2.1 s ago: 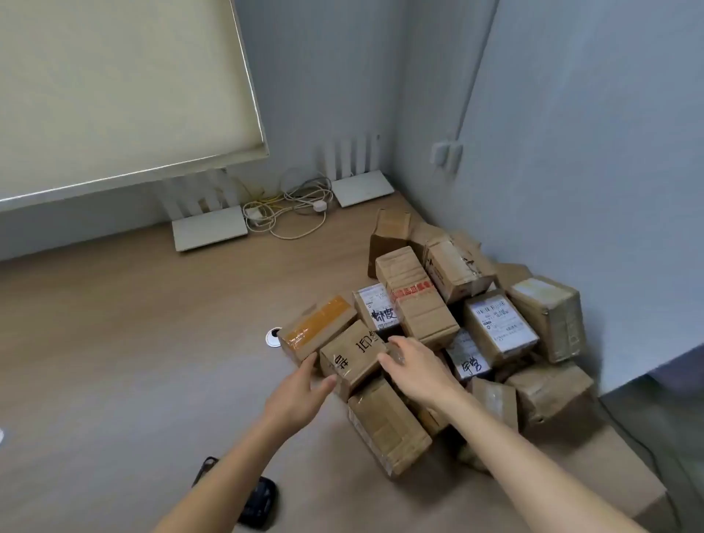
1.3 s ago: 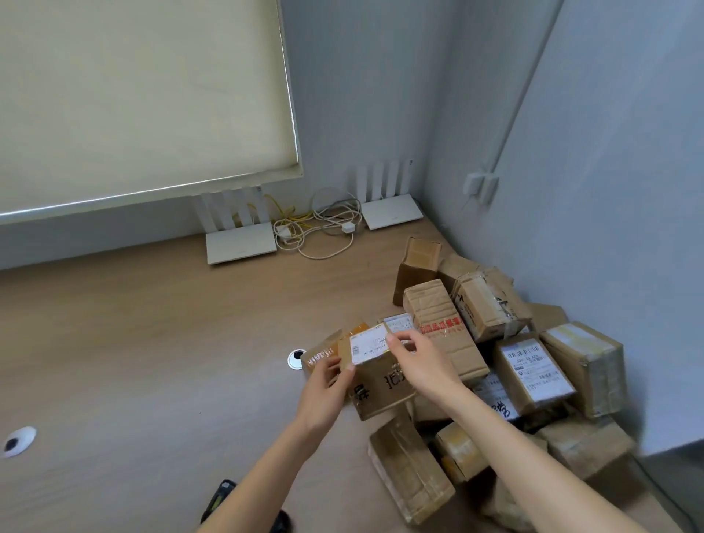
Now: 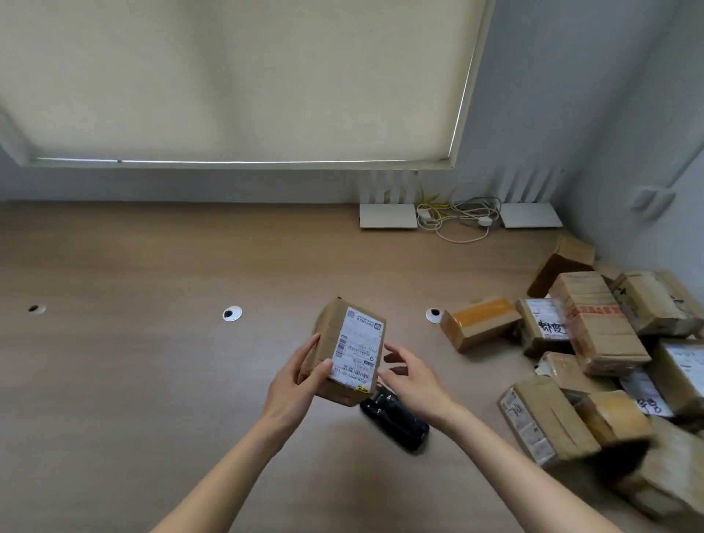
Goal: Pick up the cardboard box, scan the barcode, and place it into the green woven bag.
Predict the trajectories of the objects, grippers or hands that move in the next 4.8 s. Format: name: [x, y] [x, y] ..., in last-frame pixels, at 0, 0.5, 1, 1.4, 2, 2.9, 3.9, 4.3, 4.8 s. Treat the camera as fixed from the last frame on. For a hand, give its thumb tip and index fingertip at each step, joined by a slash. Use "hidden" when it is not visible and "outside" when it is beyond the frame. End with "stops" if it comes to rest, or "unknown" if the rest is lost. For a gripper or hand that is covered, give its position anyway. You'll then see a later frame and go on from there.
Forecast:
cardboard box with black writing and white label: [348, 352] [309, 394] [312, 381] [300, 277] [203, 173] [142, 193] outside hidden hidden
black handheld barcode scanner: [395, 419] [379, 408] [387, 383] [405, 264] [341, 185] [259, 196] outside hidden hidden
left hand: [331, 362]/[322, 334] [299, 410]/[289, 384] [301, 395]/[291, 368] [278, 289]/[265, 255] [152, 169]/[147, 131] [79, 187]/[66, 143] unknown
right hand: [378, 370]/[384, 343] [366, 430]/[388, 385] [379, 407]/[394, 378] [394, 287]/[409, 260] [320, 226]/[347, 162] [236, 249]/[268, 177] outside unknown

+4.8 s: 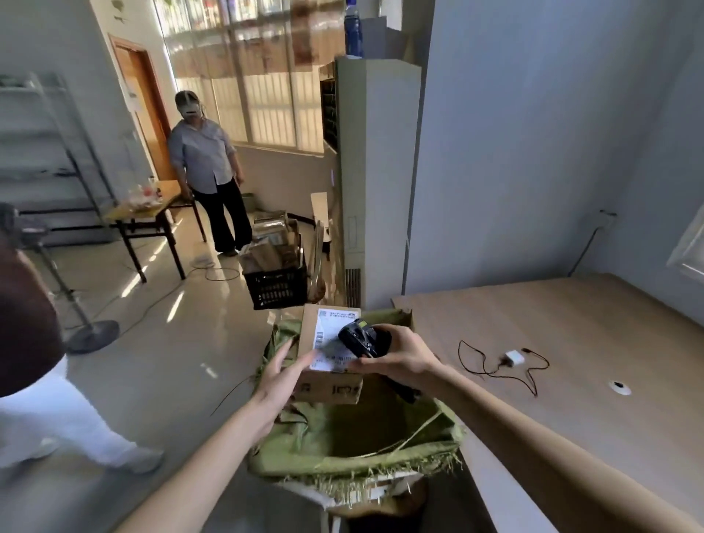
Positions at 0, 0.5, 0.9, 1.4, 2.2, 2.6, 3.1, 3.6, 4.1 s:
cardboard box with black writing and white label: [329, 354] [320, 358] [335, 383] hidden hidden hidden hidden hidden hidden
black handheld barcode scanner: [371, 344] [367, 343] [374, 339] [537, 347] hidden hidden hidden hidden hidden
left hand: [321, 350]/[294, 336] [310, 356]/[293, 349] [320, 344]/[310, 341] [457, 311]/[454, 301] unknown
right hand: [350, 365]/[361, 342] [352, 354]/[363, 340] [359, 348]/[373, 334] [510, 356]/[537, 346] unknown

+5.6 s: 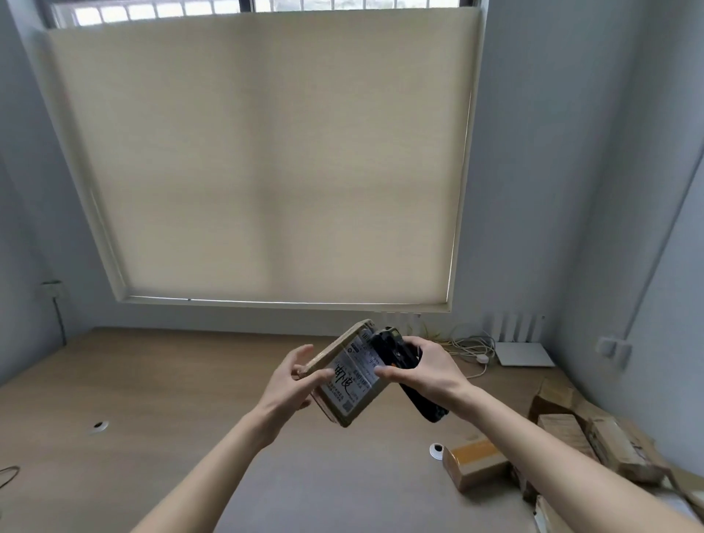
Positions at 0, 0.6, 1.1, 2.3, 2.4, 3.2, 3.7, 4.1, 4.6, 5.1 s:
cardboard box with handwritten label: [348, 373] [319, 370] [315, 360] [266, 366] [235, 373] outside outside outside outside hidden
black handheld barcode scanner: [403, 360] [377, 367] [378, 381] [326, 380] [292, 379] outside outside outside outside outside
left hand: [332, 372]/[320, 349] [306, 387]/[290, 358] [305, 380]/[282, 354] [257, 388]/[231, 366] [222, 393]/[199, 379] outside unknown
right hand: [375, 370]/[390, 344] [351, 384]/[369, 363] [349, 388]/[376, 391] [296, 400]/[323, 383] [258, 403]/[286, 375] outside outside outside outside outside

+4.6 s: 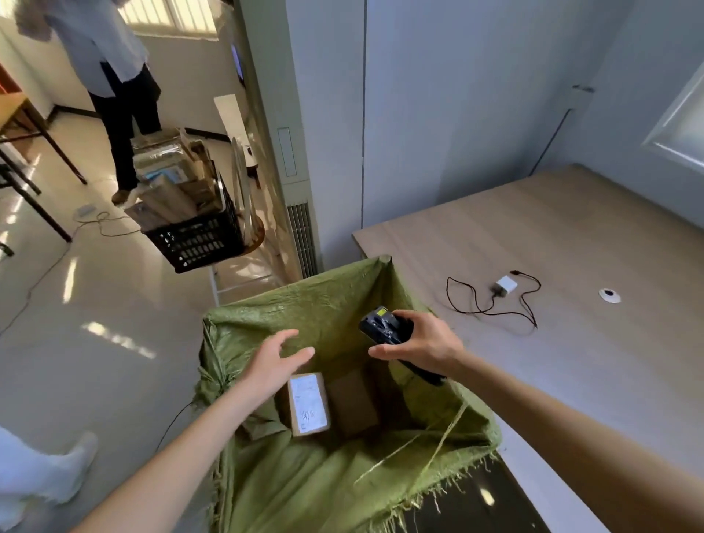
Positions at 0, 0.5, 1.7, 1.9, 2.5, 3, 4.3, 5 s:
black handheld barcode scanner: [391, 331] outside hidden hidden hidden hidden hidden hidden
left hand: [314, 349]/[300, 331] [596, 302]/[567, 265] unknown
right hand: [368, 350]/[384, 329] outside unknown

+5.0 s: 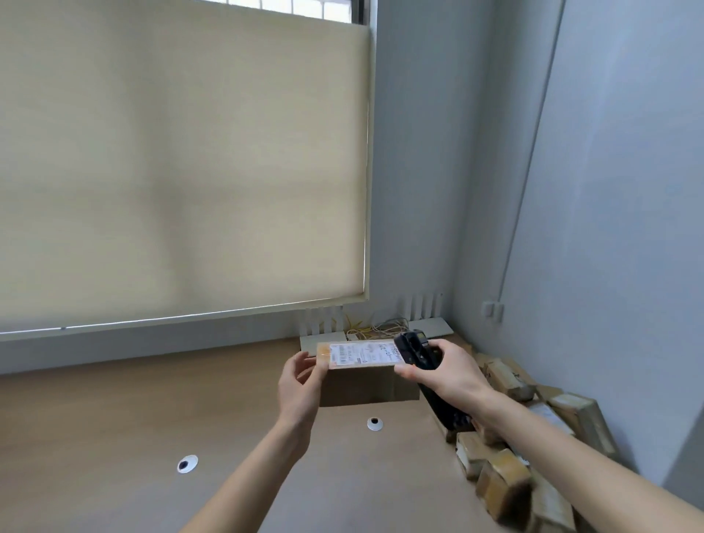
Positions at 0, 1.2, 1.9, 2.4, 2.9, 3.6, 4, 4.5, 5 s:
long cardboard box with orange tape: [366, 371] outside outside hidden hidden hidden hidden hidden hidden
black handheld barcode scanner: [422, 360] outside outside outside hidden hidden hidden hidden outside
left hand: [326, 360]/[317, 355] outside outside unknown
right hand: [395, 367]/[419, 344] outside outside unknown

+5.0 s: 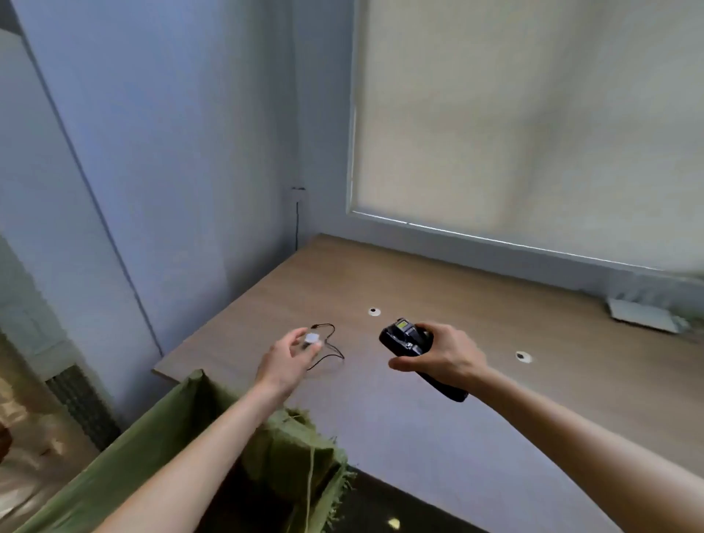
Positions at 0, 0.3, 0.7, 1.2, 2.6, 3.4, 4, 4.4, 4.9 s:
black handheld barcode scanner: [410, 344] [703, 379] outside outside outside outside outside outside outside
left hand: [320, 344]/[308, 331] [557, 340]/[534, 321] outside outside outside outside outside outside outside
right hand: [389, 362]/[407, 346] [676, 394]/[683, 372] outside outside outside outside outside outside outside

